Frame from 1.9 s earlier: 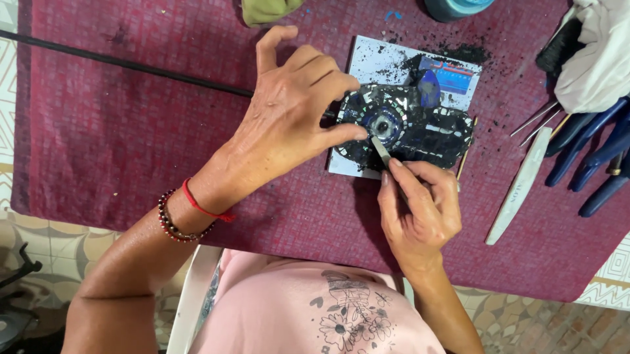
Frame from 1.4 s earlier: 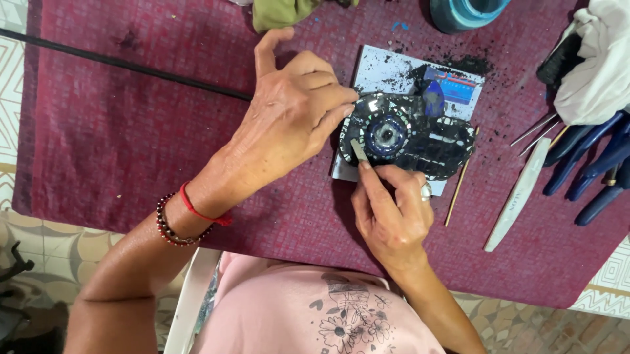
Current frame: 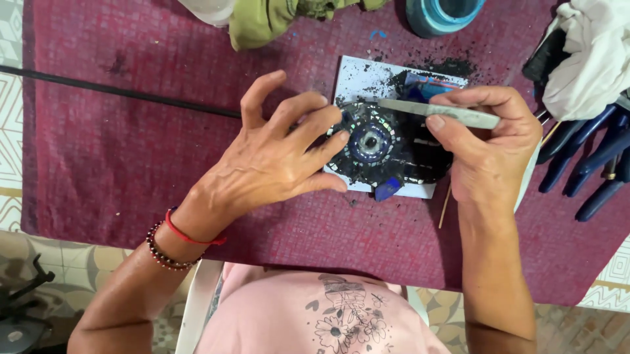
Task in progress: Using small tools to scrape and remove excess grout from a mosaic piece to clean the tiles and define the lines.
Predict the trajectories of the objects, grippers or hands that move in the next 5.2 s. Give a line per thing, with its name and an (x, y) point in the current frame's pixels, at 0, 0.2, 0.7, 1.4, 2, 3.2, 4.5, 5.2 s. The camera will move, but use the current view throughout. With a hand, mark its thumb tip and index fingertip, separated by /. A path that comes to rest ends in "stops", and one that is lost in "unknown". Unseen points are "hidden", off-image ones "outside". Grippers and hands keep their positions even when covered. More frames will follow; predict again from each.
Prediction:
pointed metal nail file with pale handle: (438, 111) (438, 94) (393, 87) (394, 85) (404, 83) (423, 101) (404, 95) (407, 91)
left hand: (359, 189)/(336, 132) (357, 179)/(334, 142) (352, 184)/(339, 103) (355, 182)/(338, 103) stops
right hand: (428, 115)/(459, 101) (447, 89)/(449, 74) (404, 70)/(428, 49) (402, 68)/(426, 44) (415, 64)/(439, 43) (436, 89)/(469, 80) (420, 81)/(450, 71) (444, 78)/(460, 74)

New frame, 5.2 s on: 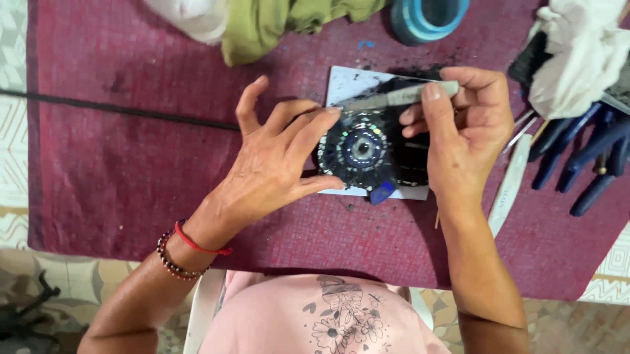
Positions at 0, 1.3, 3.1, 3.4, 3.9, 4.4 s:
pointed metal nail file with pale handle: (399, 97) (407, 97) (377, 103) stops
thin wooden stick with dark tip: (437, 218) (437, 218) (437, 218) (437, 218) (462, 195) (500, 161)
crumpled white cloth: (576, 59) (576, 59) hidden (573, 79) (553, 94) (553, 94)
left hand: (350, 182)/(333, 112) (427, 163)/(410, 106) (507, 67)/(509, 65) (508, 111)/(508, 107) (480, 179)/(495, 162) (472, 132)/(442, 129)
right hand: (434, 83)/(449, 79) (421, 104)/(420, 85) unknown

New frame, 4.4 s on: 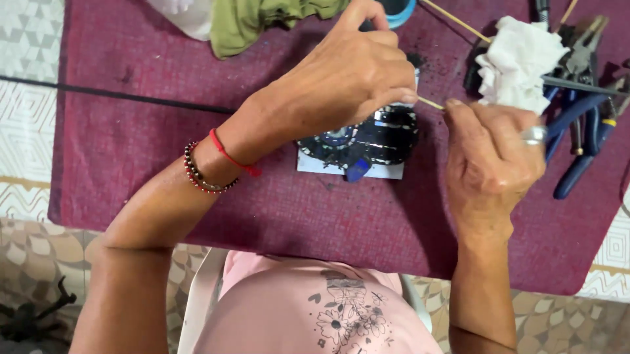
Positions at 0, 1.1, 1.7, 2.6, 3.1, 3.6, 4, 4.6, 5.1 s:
thin wooden stick with dark tip: (433, 104) (321, 127) (315, 118) (308, 120) (306, 132) (322, 119) (314, 119) (301, 130) (305, 126)
left hand: (421, 93)/(396, 94) (277, 102)/(291, 93) (282, 101)/(297, 94) (275, 99)/(296, 95) stops
right hand: (464, 111)/(461, 97) (329, 141)/(322, 132) (326, 140)/(321, 131) (322, 141)/(315, 132) (323, 149)/(316, 146) (329, 147)/(323, 137) (327, 138)/(314, 136) (320, 151)/(310, 149) (320, 149)/(310, 147)

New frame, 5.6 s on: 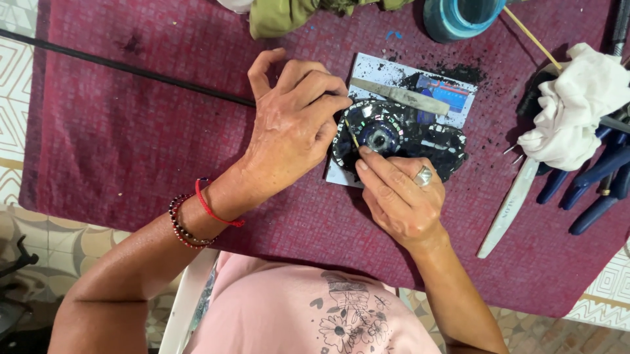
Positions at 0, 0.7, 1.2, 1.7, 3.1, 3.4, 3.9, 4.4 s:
pointed metal nail file with pale handle: (401, 95) (401, 95) (401, 95) (401, 95) (401, 95) (401, 95) (401, 86) (378, 78)
thin wooden stick with dark tip: (358, 147) (357, 145) (357, 145) (358, 149) (356, 148) (356, 149) (384, 179) (405, 156)
left hand: (320, 102)/(348, 104) (321, 102)/(348, 103) (321, 103)/(348, 104) (320, 102)/(348, 103) (320, 102)/(348, 103) (320, 104)/(349, 101) (366, 60)/(357, 79) (349, 124)/(336, 106)
right hand: (369, 169)/(357, 164) (370, 170)/(357, 164) (368, 171)/(357, 164) (368, 174)/(359, 165) (368, 169)/(357, 163) (367, 172)/(358, 166) (375, 171)/(372, 164) (377, 134)/(392, 147)

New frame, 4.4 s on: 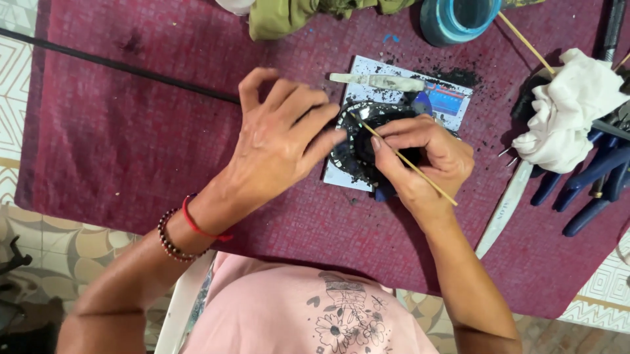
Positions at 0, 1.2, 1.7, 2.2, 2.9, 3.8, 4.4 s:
thin wooden stick with dark tip: (404, 159) (393, 164) (393, 166) (395, 174) (393, 179) (394, 180) (398, 184)
left hand: (349, 128)/(336, 110) (353, 160)/(334, 120) (354, 159)/(335, 120) (354, 160)/(335, 120) (354, 166)/(335, 119) (353, 177)/(335, 121) (353, 176)/(335, 120)
right hand: (377, 137)/(390, 151) (364, 146)/(374, 159) (364, 146)/(374, 157) (362, 154)/(374, 166) (359, 163)/(372, 175) (360, 166)/(373, 175) (364, 167)/(378, 181)

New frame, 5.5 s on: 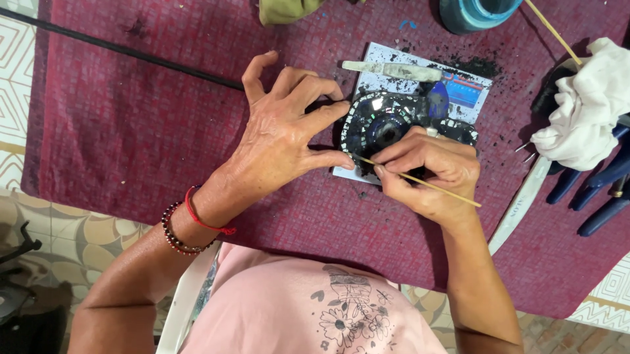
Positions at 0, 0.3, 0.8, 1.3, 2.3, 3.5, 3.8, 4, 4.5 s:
thin wooden stick with dark tip: (415, 180) (422, 178) (425, 189) (421, 190) (420, 194) (430, 190) (433, 191) stops
left hand: (362, 168)/(344, 110) (362, 170)/(346, 105) (360, 168)/(359, 103) (364, 163)/(361, 102) (366, 171)/(361, 102) (359, 167)/(359, 105) (362, 166)/(359, 106) (362, 167)/(359, 105) (368, 168)/(368, 98)
right hand: (372, 161)/(389, 174) (380, 162)/(395, 177) (386, 166)/(401, 180) (382, 175)/(399, 187) (381, 176)/(398, 187) (388, 173)/(406, 189) stops

